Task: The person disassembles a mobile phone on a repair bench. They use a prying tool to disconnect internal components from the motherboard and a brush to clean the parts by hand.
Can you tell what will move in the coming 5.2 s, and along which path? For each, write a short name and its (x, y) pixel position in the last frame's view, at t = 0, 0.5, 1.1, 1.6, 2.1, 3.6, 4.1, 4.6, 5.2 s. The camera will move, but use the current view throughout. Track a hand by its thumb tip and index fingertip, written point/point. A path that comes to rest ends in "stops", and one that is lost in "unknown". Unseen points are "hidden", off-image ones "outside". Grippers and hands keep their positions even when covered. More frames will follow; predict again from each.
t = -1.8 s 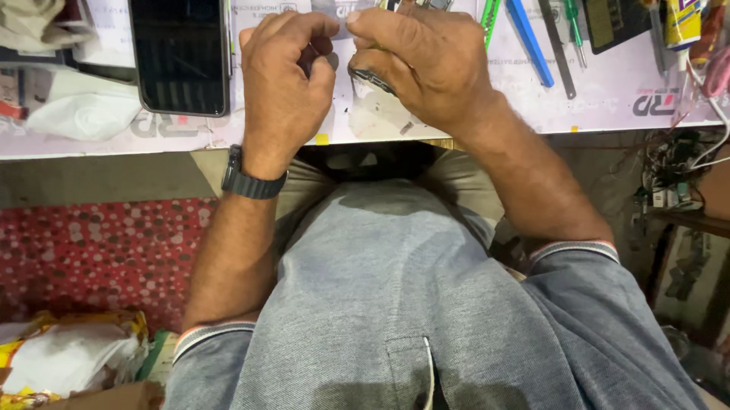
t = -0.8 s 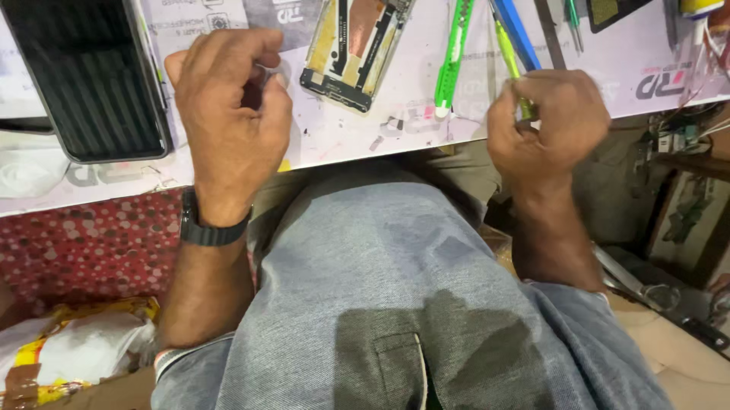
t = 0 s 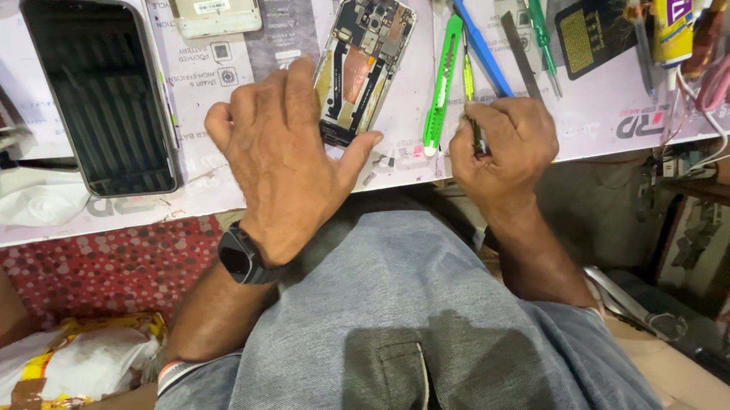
opened phone chassis: (360, 71) (363, 56) (357, 77) (351, 81) (344, 83) (362, 80) stops
black plastic motherboard cover: hidden hidden hidden hidden hidden outside outside outside (318, 118)
left hand: (377, 139)/(304, 56) (372, 110)/(310, 46) (326, 95)/(309, 89) (310, 98)/(305, 81) (308, 106)/(293, 85) (300, 116)/(285, 116) (309, 124)/(294, 123) (285, 117)/(263, 92) (284, 132)/(278, 107)
right hand: (466, 122)/(472, 108) (468, 120)/(478, 112) (465, 120)/(477, 113) (471, 117)/(483, 109) (466, 115)/(476, 109) (415, 89)/(426, 68) outside outside (349, 143)/(351, 98)

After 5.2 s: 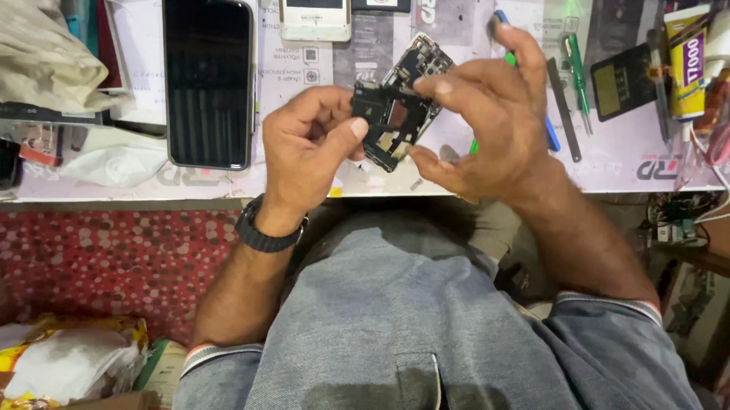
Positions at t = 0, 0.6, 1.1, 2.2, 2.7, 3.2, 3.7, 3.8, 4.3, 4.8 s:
black plastic motherboard cover: (390, 115) (392, 117) (399, 114) (394, 104) (381, 103) (356, 124) (351, 121) (353, 125) (354, 118) (346, 109)
blue toothbrush: (527, 82) (527, 82) (559, 77) (484, 85) (397, 85) (557, 74) (434, 115) (411, 124) (377, 123) (401, 119)
left hand: (361, 122)/(361, 101) (371, 116)/(367, 99) (383, 115)/(377, 106) (367, 112)/(365, 104) (410, 146)/(382, 43) (306, 114)/(385, 69) (272, 88)/(375, 78) (273, 88)/(379, 81) (273, 94)/(380, 75) (260, 87)/(370, 64)
right hand: (414, 137)/(442, 88) (526, 101)/(557, 76) (556, 109)/(576, 91) (471, 114)/(473, 91) (401, 127)/(406, 117) (546, 109)/(517, 77) (469, 137)/(458, 110) (455, 147)/(434, 125) (422, 153)/(399, 122) (444, 147)/(423, 120)

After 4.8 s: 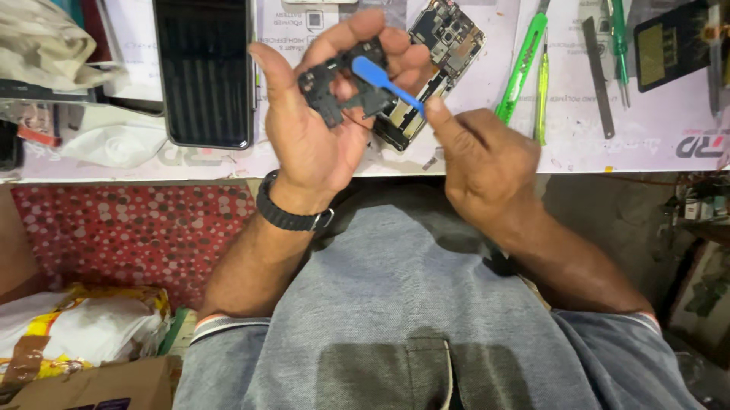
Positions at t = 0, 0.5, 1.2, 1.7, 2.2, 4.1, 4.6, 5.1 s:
black plastic motherboard cover: (346, 83) (341, 79) (399, 92) (387, 69) (362, 56) hidden hidden hidden
blue toothbrush: (405, 97) (411, 115) (452, 46) (400, 90) (417, 68) (524, 52) (520, 61) (568, 68)
left hand: (243, 57)/(371, 31) (243, 53)/(366, 31) (419, 132)/(367, 23) (346, 70)/(354, 45) (314, 60)/(317, 33) unknown
right hand: (454, 130)/(430, 99) (461, 142)/(438, 118) (422, 104)/(431, 57) (453, 118)/(432, 90) (460, 102)/(447, 67) (535, 101)/(546, 79) (530, 105)/(543, 84) (565, 109)/(564, 87)

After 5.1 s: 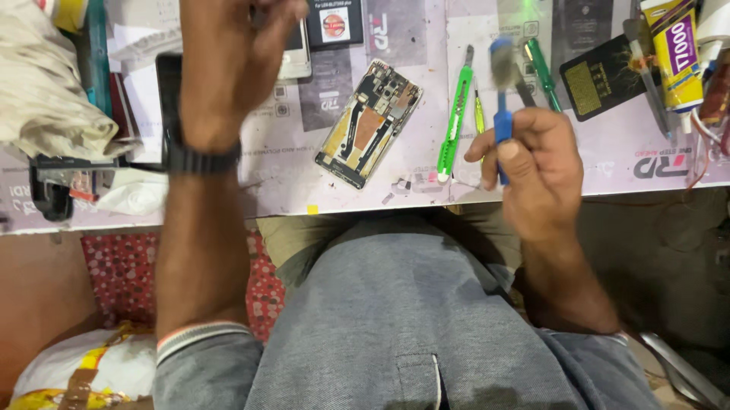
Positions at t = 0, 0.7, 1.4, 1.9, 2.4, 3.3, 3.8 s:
blue toothbrush: (503, 108) (453, 103) (495, 112) (592, 51) outside outside outside
small camera module with flex cable: hidden (395, 158) (403, 152) (437, 164) (447, 151) stops
left hand: (302, 22)/(289, 19) (373, 157)/(389, 161) (384, 162)/(399, 160) (430, 178)/(443, 173) outside outside outside
right hand: (505, 144)/(506, 123) (419, 161)/(426, 141) (492, 125)/(474, 110) (611, 40)/outside outside outside outside

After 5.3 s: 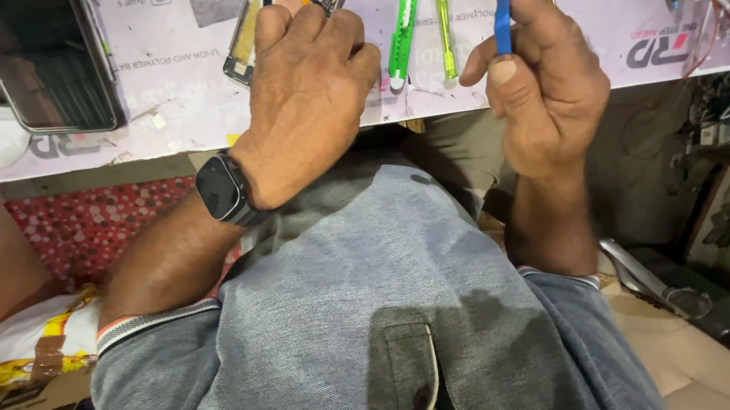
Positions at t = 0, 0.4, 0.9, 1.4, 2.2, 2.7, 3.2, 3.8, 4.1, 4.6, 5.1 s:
blue toothbrush: (503, 25) outside (440, 27) (395, 25) outside (391, 10) outside (392, 6) outside outside outside
small camera module with flex cable: hidden (372, 51) (352, 25) (333, 39) (332, 11) (332, 13) (331, 2) (331, 11) outside stops
left hand: (353, 75)/(358, 73) (364, 57)/(364, 52) (345, 31)/(356, 17) (324, 30)/(331, 29) (324, 12)/(331, 7) (323, 8)/(328, 4) (318, 2)/outside (321, 5)/outside (319, 4)/outside (321, 5)/outside (312, 0)/outside
right hand: (504, 64)/(515, 1) (486, 44)/outside (464, 58)/(462, 7) (456, 20)/(420, 10) (454, 4)/outside outside outside outside outside stops

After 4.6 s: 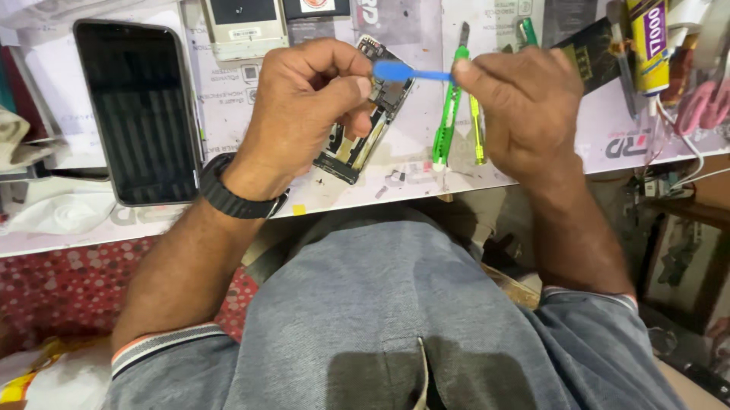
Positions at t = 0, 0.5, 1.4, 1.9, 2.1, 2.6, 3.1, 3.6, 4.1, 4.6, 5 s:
blue toothbrush: (433, 75) (435, 79) (434, 72) (462, 64) (442, 82) (423, 81) (418, 83) (511, 55) (445, 54) (460, 51) (458, 55)
small camera module with flex cable: (373, 81) (375, 82) (371, 79) (365, 72) (365, 66) (371, 72) (371, 80) (375, 78) (395, 100) (399, 101) (398, 113)
left hand: (369, 84)/(375, 80) (363, 81)/(373, 80) (364, 83)/(373, 79) (357, 76)/(368, 66) (354, 70)/(369, 52) (367, 77)/(369, 50) (374, 87)/(370, 52) (367, 82)/(366, 80) (387, 106)/(390, 104) (386, 119)/(394, 74) (389, 125)/(397, 101)
right hand: (476, 85)/(449, 73) (475, 83)/(451, 70) (481, 82)/(454, 73) (504, 79)/(486, 62) (481, 95)/(466, 78) (467, 94)/(448, 77) (451, 103)/(443, 79) (484, 101)/(484, 47) (408, 112)/(411, 56) (413, 104)/(418, 53) (416, 114)/(414, 56)

